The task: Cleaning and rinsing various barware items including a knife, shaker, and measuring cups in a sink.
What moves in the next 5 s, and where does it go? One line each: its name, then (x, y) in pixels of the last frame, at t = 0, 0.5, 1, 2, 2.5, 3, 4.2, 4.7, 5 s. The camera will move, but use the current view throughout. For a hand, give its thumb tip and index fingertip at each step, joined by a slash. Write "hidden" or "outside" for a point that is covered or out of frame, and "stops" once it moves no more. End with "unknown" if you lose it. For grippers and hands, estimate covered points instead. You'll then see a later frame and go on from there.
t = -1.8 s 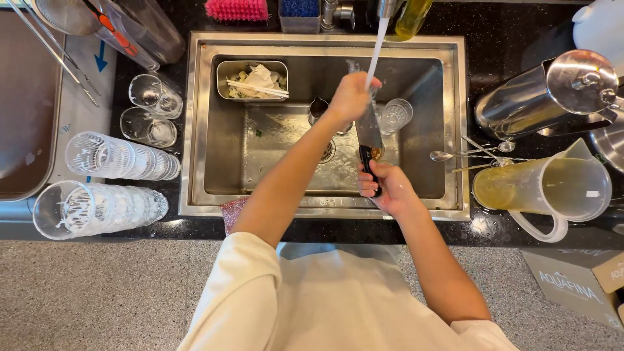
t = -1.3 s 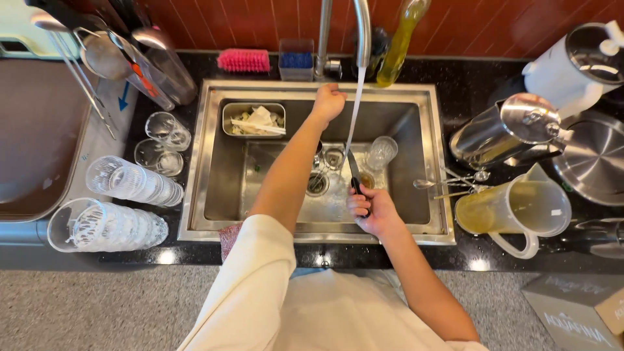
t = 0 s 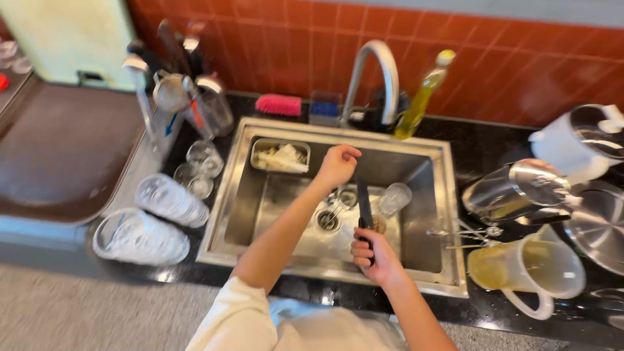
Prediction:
black-handled steel cleaver: (365, 214) (328, 198) (308, 193) (243, 101) (185, 71) (177, 72) (180, 30) (176, 29) (180, 33)
left hand: (353, 160)/(358, 155) (313, 238)/(309, 229) (320, 236)/(323, 234) (247, 120)/(245, 106) (192, 78)/(175, 73) (185, 84)/(171, 78) (180, 31)/(150, 9) (176, 22)/(161, 11) (187, 39)/(170, 30)
right hand: (357, 229)/(360, 236) (321, 233)/(327, 243) (313, 248)/(311, 243) (256, 135)/(254, 102) (257, 135)/(248, 126) (242, 134)/(228, 130) (232, 107)/(220, 102) (210, 134)/(197, 94) (200, 135)/(198, 97)

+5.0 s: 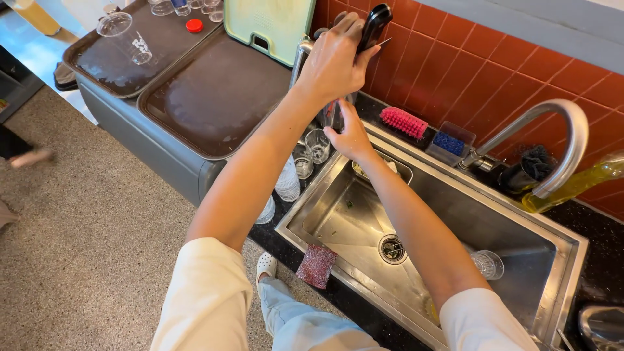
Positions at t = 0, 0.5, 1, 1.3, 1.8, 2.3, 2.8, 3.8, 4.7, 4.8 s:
black-handled steel cleaver: (371, 41) (381, 29) (357, 36) (346, 42) (340, 36) (349, 41) (375, 33) (371, 30) (360, 28) (357, 29)
left hand: (373, 48)/(364, 36) (381, 34)/(368, 23) (357, 36)/(355, 21) (338, 31)/(328, 25) (345, 40)/(329, 49) (360, 40)/(346, 43) (386, 26)/(372, 27) (381, 18)/(364, 25) (368, 17)/(352, 31) (364, 24)/(349, 38)
right hand: (326, 128)/(340, 94) (326, 130)/(337, 97) (356, 94)/(362, 74) (347, 96)/(358, 73) (344, 99)/(358, 83) (367, 122)/(368, 102) (333, 115)/(346, 101) (328, 115)/(345, 106) stops

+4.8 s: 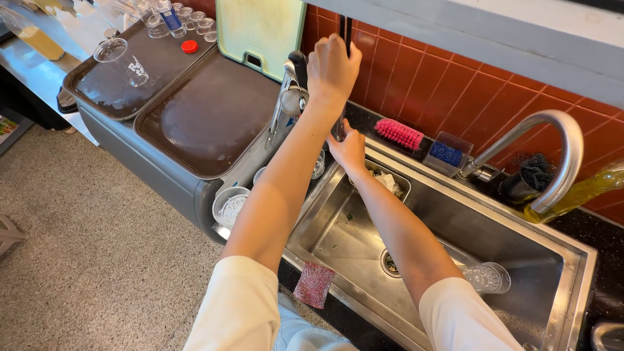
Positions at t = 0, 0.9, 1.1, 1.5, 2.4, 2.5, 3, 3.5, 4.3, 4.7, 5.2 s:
black-handled steel cleaver: (346, 47) hidden hidden hidden hidden hidden (334, 77) stops
translucent yellowish plastic measuring jug: hidden outside outside outside outside outside (529, 324) (438, 232) (475, 227) (493, 237) (475, 249)
chrome faucet lever: (484, 174) (484, 174) (484, 174) (484, 174) (484, 174) (484, 174) (484, 174) (492, 174) (507, 175) (504, 185) (504, 185)
left hand: (352, 43)/(339, 56) (389, 229)/(376, 232) (407, 271)/(397, 270) (506, 344)/(501, 331) outside/(531, 342) outside/(520, 340) (466, 276)/(462, 265) (478, 179)/(487, 178) (492, 180)/(504, 180) (457, 202)/(471, 203) (444, 229)/(457, 243)
right hand: (323, 132)/(337, 123) (385, 212)/(380, 204) (421, 272)/(418, 262) outside outside outside outside (476, 248)/(461, 246) (497, 266)/(484, 260) (512, 277)/(504, 268) (519, 287)/(502, 283)

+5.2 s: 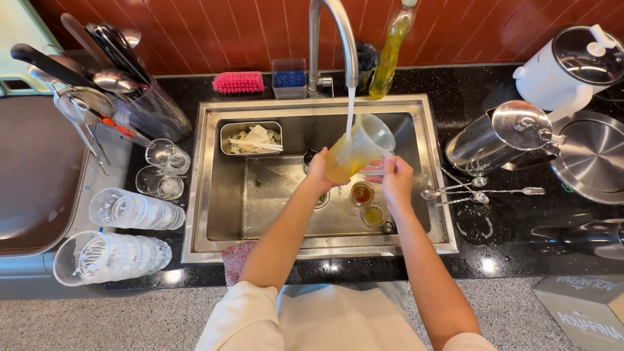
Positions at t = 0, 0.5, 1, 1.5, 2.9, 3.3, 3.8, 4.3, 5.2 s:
translucent yellowish plastic measuring jug: (358, 148) (355, 147) (343, 166) (363, 155) (346, 174) (357, 173) (357, 159) (349, 174) (348, 166)
left hand: (326, 148)/(343, 152) (322, 154)/(327, 159) (361, 163)/(335, 139) (347, 134)/(358, 143) (340, 140)/(344, 157) (358, 139)/(337, 146) (355, 172)/(340, 129) (309, 176)/(307, 153) (316, 148)/(320, 152)
right hand: (391, 158)/(381, 162) (355, 165)/(368, 173) (374, 153)/(362, 167) (373, 146)/(367, 151) (350, 156)/(374, 156) (373, 159)/(362, 157) (348, 171)/(369, 140) (341, 186)/(358, 151) (337, 180)/(358, 149)

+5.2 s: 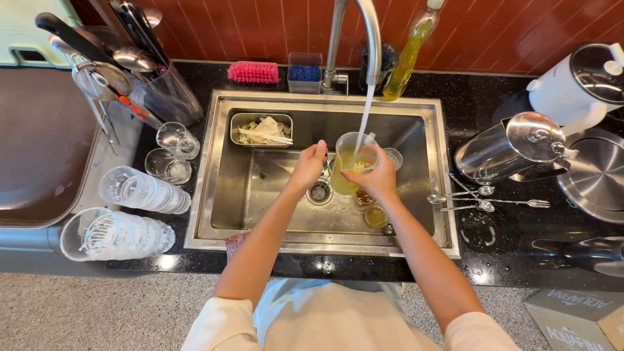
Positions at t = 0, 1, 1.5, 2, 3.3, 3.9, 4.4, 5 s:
translucent yellowish plastic measuring jug: (354, 162) (342, 159) (359, 161) (348, 164) (337, 160) (351, 166) (349, 167) (344, 169)
left hand: (324, 141)/(327, 146) (323, 194)/(321, 149) (325, 185)/(314, 164) (324, 182)/(316, 164) (305, 135)/(312, 150) (313, 177)/(300, 174) (321, 177)/(315, 173) (342, 189)/(329, 152)
right hand: (343, 175)/(366, 145) (351, 165)/(352, 167) (360, 172)/(359, 169) (351, 169)/(346, 166) (360, 163)/(352, 157) (358, 176)/(353, 172) (354, 172)/(347, 168) (370, 153)/(360, 159)

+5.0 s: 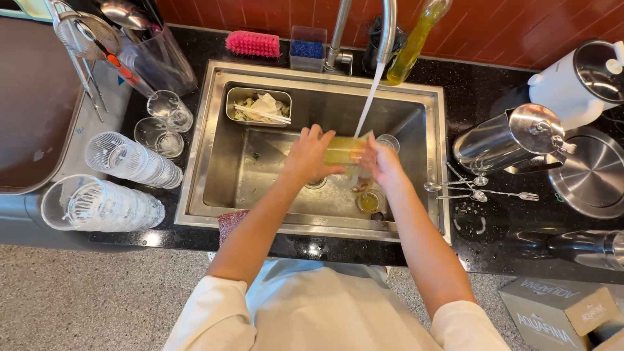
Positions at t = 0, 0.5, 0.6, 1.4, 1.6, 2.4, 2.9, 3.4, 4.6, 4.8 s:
translucent yellowish plastic measuring jug: (345, 153) (340, 152) (344, 139) (341, 163) (350, 147) (366, 168) (378, 170) (382, 189) (406, 195) (358, 190)
left hand: (342, 173)/(331, 135) (341, 163)/(329, 146) (345, 175)/(335, 138) (363, 156)/(341, 135) (367, 134)/(345, 108) (363, 87)/(361, 89) (369, 70)/(360, 74) (341, 54)/(352, 54) (387, 246)/(388, 173) (348, 255)/(324, 171)
right hand: (371, 139)/(360, 144) (357, 137)/(353, 143) (346, 144)/(341, 144) (369, 152)/(363, 154) (357, 158)/(349, 158) (392, 161)/(384, 161) (425, 170)/(411, 166) (431, 193)/(422, 191) (445, 212)/(445, 211) (395, 203)/(395, 195)

